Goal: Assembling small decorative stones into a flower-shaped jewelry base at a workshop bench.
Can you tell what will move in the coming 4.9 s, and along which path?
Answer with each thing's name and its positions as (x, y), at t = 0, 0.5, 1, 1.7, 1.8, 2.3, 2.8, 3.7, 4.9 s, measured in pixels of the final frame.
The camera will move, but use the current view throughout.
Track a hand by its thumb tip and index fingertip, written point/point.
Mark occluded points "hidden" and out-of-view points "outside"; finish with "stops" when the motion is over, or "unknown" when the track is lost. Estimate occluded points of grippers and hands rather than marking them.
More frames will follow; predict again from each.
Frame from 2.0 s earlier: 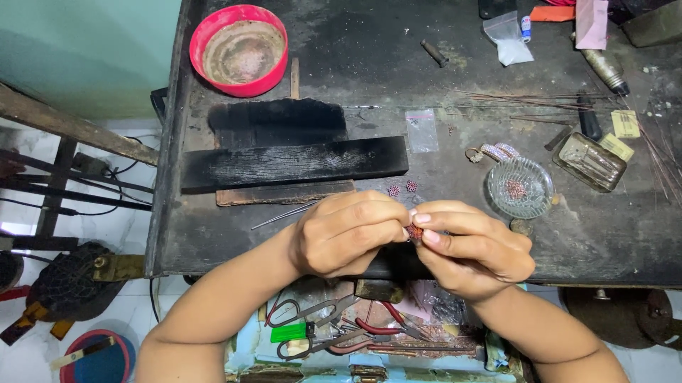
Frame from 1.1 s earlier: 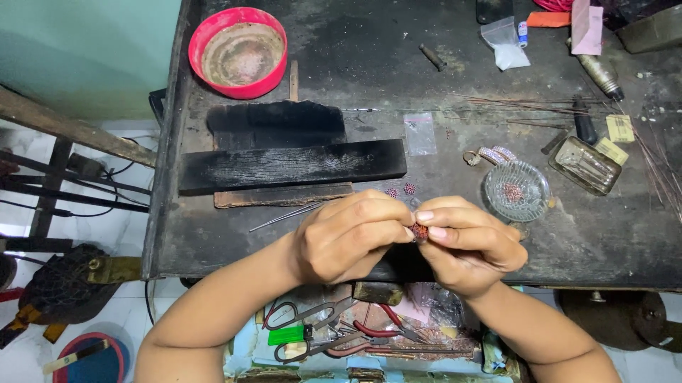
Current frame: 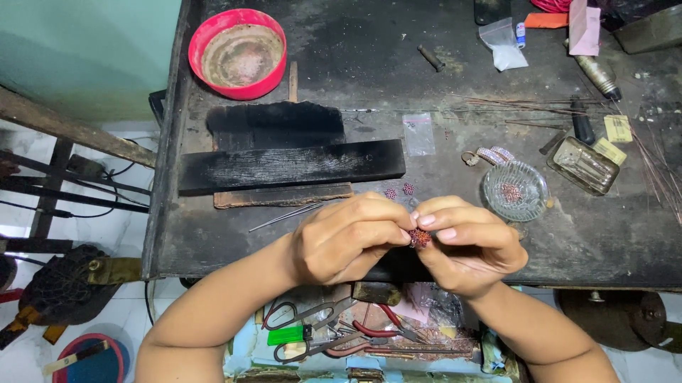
left hand: (403, 236)/(409, 239) (402, 233)/(407, 234) (400, 240)/(407, 237) (390, 248)/(401, 241) (391, 246)/(401, 242) (390, 240)/(402, 239) (386, 242)/(403, 242) (380, 250)/(403, 239) (404, 235)/(408, 231)
right hand: (414, 245)/(440, 240) (408, 243)/(430, 237) (404, 240)/(425, 239) (409, 242)/(421, 254) (410, 243)/(421, 255) (408, 241)/(419, 253) (406, 239)/(420, 253) (406, 235)/(420, 250) (410, 243)/(435, 239)

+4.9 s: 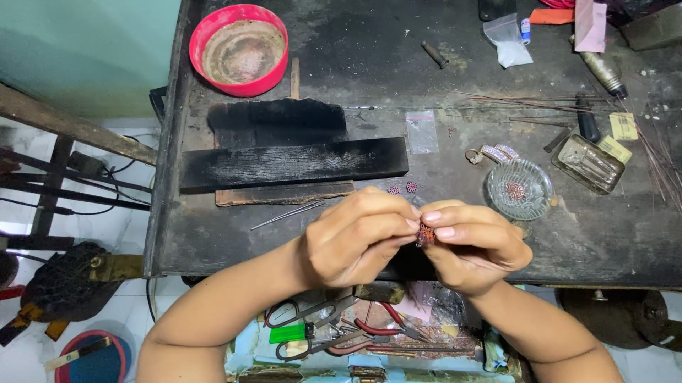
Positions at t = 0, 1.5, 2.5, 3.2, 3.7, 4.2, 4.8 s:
purple-stoned flower jewelry base: (419, 238) (419, 227) stops
reddish copper flower cluster: (426, 234) (428, 224) stops
left hand: (410, 234)/(413, 230) (411, 216)/(416, 214) (410, 220)/(413, 218) (408, 222)/(413, 226) (410, 218)/(414, 220) (408, 214)/(414, 212) (411, 225)/(416, 223)
right hand: (414, 242)/(439, 237) (415, 231)/(439, 227) (419, 229)/(438, 220) (421, 226)/(437, 218) (418, 227)/(435, 219) (422, 227)/(455, 220) (413, 223)/(433, 217)

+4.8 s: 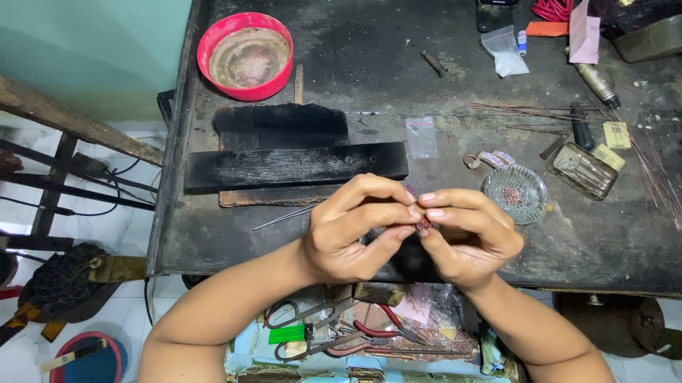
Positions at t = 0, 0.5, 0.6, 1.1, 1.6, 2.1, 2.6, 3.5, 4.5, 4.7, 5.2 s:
purple-stoned flower jewelry base: (420, 227) (384, 183) (376, 182) (359, 163) (365, 169) (367, 173) (370, 174) (385, 200) (383, 194) stops
reddish copper flower cluster: (424, 223) (443, 230) (447, 231) (447, 231) (447, 231) (447, 231) (447, 231) hidden hidden hidden hidden
left hand: (410, 222)/(414, 221) (376, 191)/(373, 188) (369, 193)/(365, 186) (359, 178)/(360, 157) (363, 181)/(364, 162) (366, 185)/(369, 165) (368, 188)/(372, 167) (380, 208)/(390, 190) (376, 205)/(386, 188) stops
right hand: (412, 224)/(430, 218) (446, 171)/(464, 174) (427, 179)/(451, 191) (465, 159)/(477, 154) (519, 196)/(519, 191) (502, 196)/(505, 197) (528, 182)/(527, 180) (409, 225)/(415, 218) (410, 234)/(424, 220) (408, 237)/(422, 221) (409, 235)/(415, 224)

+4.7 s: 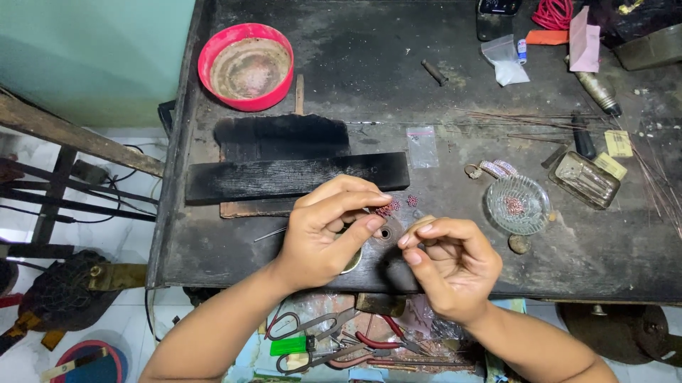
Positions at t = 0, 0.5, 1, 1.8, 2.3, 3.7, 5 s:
purple-stoned flower jewelry base: (385, 210) (384, 209) (385, 212) (388, 213) (393, 214) (398, 218) (396, 219)
left hand: (379, 221)/(388, 201) (379, 219)/(389, 201) (380, 221)/(390, 203) (386, 222)/(389, 205) (390, 227)/(394, 207) (393, 228)/(396, 209) (392, 228)/(390, 217)
right hand: (412, 251)/(425, 236) (413, 250)/(419, 239) (413, 251)/(425, 240) (416, 239)/(411, 239) (410, 230)/(424, 225) (411, 231)/(432, 225) (405, 235)/(435, 230)

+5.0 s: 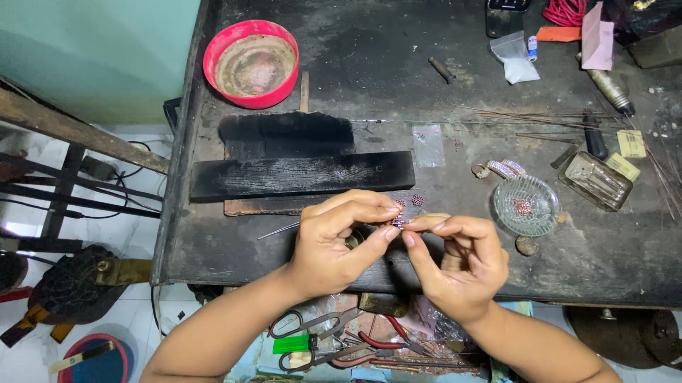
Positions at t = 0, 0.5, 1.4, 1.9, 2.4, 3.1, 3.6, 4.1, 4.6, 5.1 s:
purple-stoned flower jewelry base: (399, 220) (401, 217) (398, 215) (398, 215) (398, 218) (398, 220) (396, 220) (380, 201) (380, 198) (378, 193)
left hand: (394, 229)/(393, 218) (396, 227)/(398, 213) (394, 222)/(395, 212) (395, 223)/(397, 213) (397, 224)/(395, 220) (395, 225)/(395, 224) (393, 228)/(390, 225) (376, 208)/(373, 205) (374, 202)/(374, 196) (374, 202)/(375, 194)
right hand: (408, 237)/(439, 232) (411, 231)/(440, 226) (406, 224)/(433, 219) (407, 225)/(434, 219) (403, 226)/(430, 224) (403, 229)/(430, 231) (407, 236)/(431, 232) (462, 217)/(485, 216) (424, 256)/(424, 253) (421, 254)/(421, 254)

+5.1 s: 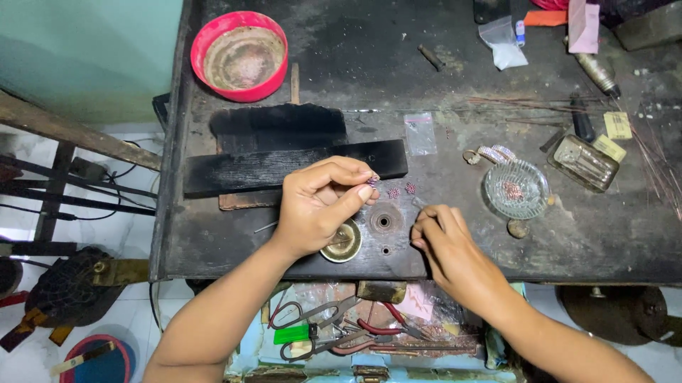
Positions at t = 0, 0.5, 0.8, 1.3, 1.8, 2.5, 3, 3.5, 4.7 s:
purple-stoned flower jewelry base: (372, 182) (372, 188) (384, 209) (391, 231) (396, 235) (395, 232) (392, 228) (392, 234) (394, 233)
left hand: (368, 190)/(369, 182) (364, 192)/(366, 187) (378, 220)/(377, 211) (386, 237)/(382, 228) (386, 241)/(382, 232) (385, 239)/(384, 229) (381, 234)/(379, 227) (385, 236)/(387, 235) (387, 236)/(388, 235)
right hand: (416, 241)/(416, 241) (421, 198)/(422, 196) (415, 227)/(417, 228) (410, 247)/(413, 245) (408, 247)/(414, 247) (405, 241)/(409, 242) (404, 240)/(413, 237) (398, 240)/(414, 234) (399, 244)/(416, 236)

